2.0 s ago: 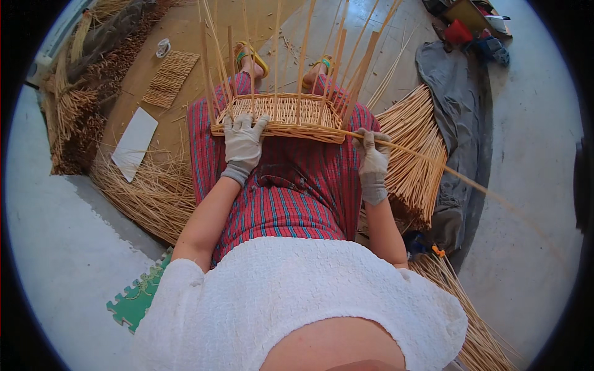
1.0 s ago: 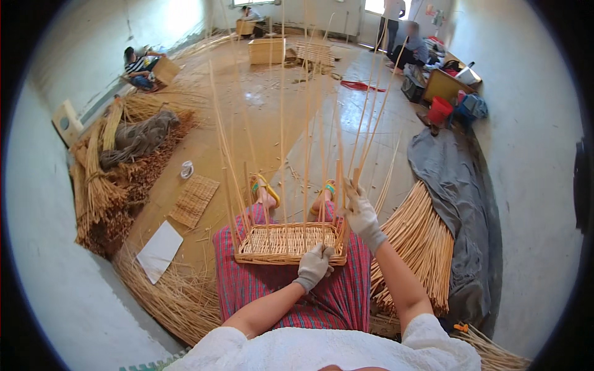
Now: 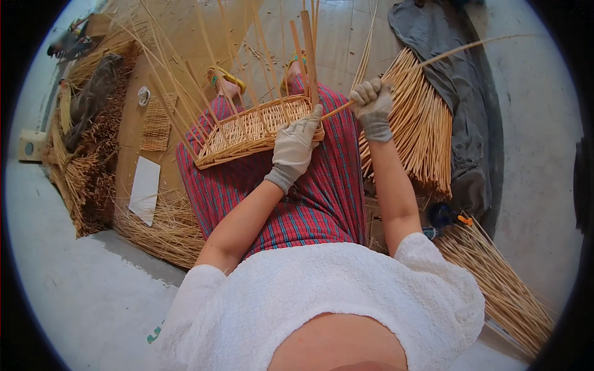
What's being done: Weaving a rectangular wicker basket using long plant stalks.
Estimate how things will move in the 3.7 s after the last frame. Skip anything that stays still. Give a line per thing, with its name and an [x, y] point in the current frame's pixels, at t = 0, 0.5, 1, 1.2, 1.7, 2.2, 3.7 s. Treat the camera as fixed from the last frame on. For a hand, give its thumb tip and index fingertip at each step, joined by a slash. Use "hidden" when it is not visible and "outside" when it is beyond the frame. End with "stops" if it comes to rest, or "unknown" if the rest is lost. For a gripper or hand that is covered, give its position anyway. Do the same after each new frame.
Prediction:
rectangular wicker basket with upright stakes: [258, 131] [256, 132] [256, 130] [256, 128] [260, 126] [266, 126] [272, 131]
long wicker weaving stalk: [425, 63] [433, 81] [193, 209] [186, 135] [199, 74] hidden [323, 56]
left hand: [318, 147]/[319, 112] [315, 133]/[321, 110] [293, 151]/[294, 149] [267, 128]/[269, 124] [284, 112]/[287, 107] [336, 55]/[324, 47] [258, 158]/[259, 125]
right hand: [392, 81]/[379, 94] [381, 111]/[361, 123] [303, 100]/[313, 111] [306, 102]/[315, 109] [300, 126]/[317, 120] [311, 115]/[306, 114] [331, 92]/[335, 84]

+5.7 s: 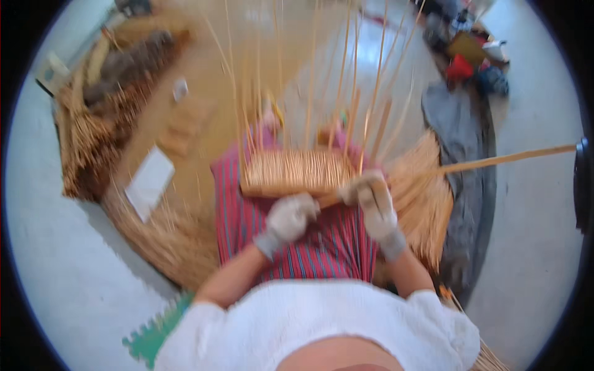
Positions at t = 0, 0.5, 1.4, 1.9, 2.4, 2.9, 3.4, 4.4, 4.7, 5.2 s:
long wicker weaving stalk: [455, 168] [419, 193] [350, 89] [433, 188] [461, 199] stops
long tan wicker stalk: hidden hidden hidden hidden hidden hidden hidden [411, 210] [415, 205] [427, 199]
long tan wicker stalk: hidden hidden hidden hidden hidden hidden hidden [392, 211] [392, 205] [403, 201]
left hand: [317, 217]/[311, 220] [291, 197]/[295, 179] [328, 179]/[326, 183] [334, 179]/[326, 183] [324, 221]/[329, 208] [321, 224]/[327, 220] [319, 225]/[324, 222] [358, 226]/[361, 234] [350, 241]/[345, 249] [351, 248]/[345, 255]
right hand: [380, 189]/[372, 180] [389, 194]/[387, 189] [337, 113]/[343, 103] [400, 189]/[387, 184] [382, 216]/[383, 215] [373, 205]/[380, 207] [376, 199]/[379, 206] [384, 217]/[381, 219] [387, 213]/[390, 214] [408, 184]/[408, 183]

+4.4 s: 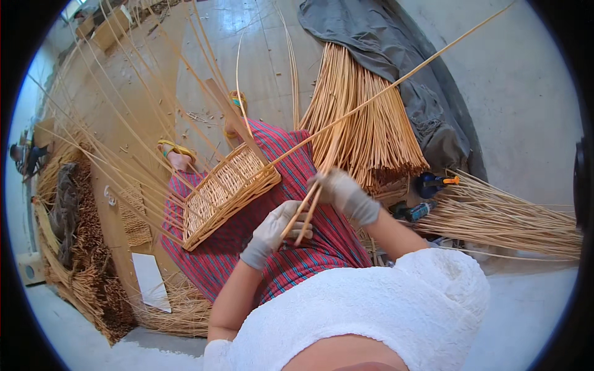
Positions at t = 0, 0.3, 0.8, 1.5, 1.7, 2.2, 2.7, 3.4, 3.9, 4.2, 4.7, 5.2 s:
rectangular wicker basket with upright stakes: [228, 195] [228, 195] [228, 195] [228, 195] [228, 195] [228, 195] [228, 195] [224, 192] [225, 191] [228, 187] [230, 196] [240, 207]
long wicker weaving stalk: [390, 88] [390, 88] [390, 88] [390, 88] [390, 88] [390, 88] [390, 88] [390, 88] [390, 88] [415, 108] [412, 104] [410, 100]
long tan wicker stalk: [332, 153] [328, 149] [340, 130] [336, 150] [332, 141] [333, 124] [344, 220] [334, 106] [185, 88] [446, 116] stops
long tan wicker stalk: [327, 158] [322, 153] [332, 138] [339, 153] [340, 141] [344, 125] [300, 175] [294, 214] [294, 214] [294, 214] [294, 214] [341, 146]
left hand: [297, 205]/[308, 207] [304, 220]/[307, 228] [311, 224]/[313, 232] [313, 219]/[319, 228] [316, 213]/[318, 222] [304, 219]/[303, 216] [224, 261]/[224, 264] [225, 195]/[219, 189] [231, 189]/[240, 196] [238, 188]/[237, 194] [215, 193]/[196, 187] [306, 218]/[307, 208]
right hand: [322, 171]/[322, 173] [327, 160]/[332, 157] [338, 110]/[337, 109] [335, 114]/[333, 115] [340, 120]/[339, 117] [324, 185]/[317, 172] [268, 262]/[266, 253] [272, 158]/[271, 159] [197, 116]/[206, 110] [292, 158]/[285, 159] [275, 210]/[262, 212] [447, 246]/[446, 241]

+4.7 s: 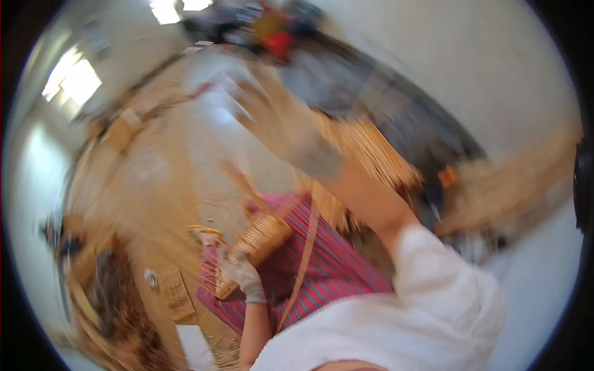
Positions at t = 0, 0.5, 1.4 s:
long tan wicker stalk: [311, 237] [328, 189] [327, 186]
left hand: [237, 250]/[221, 248] [314, 254]/[314, 246] [315, 243]/[316, 239]
right hand: [275, 243]/[269, 249] [468, 235]/[466, 232] [453, 264]/[451, 263]

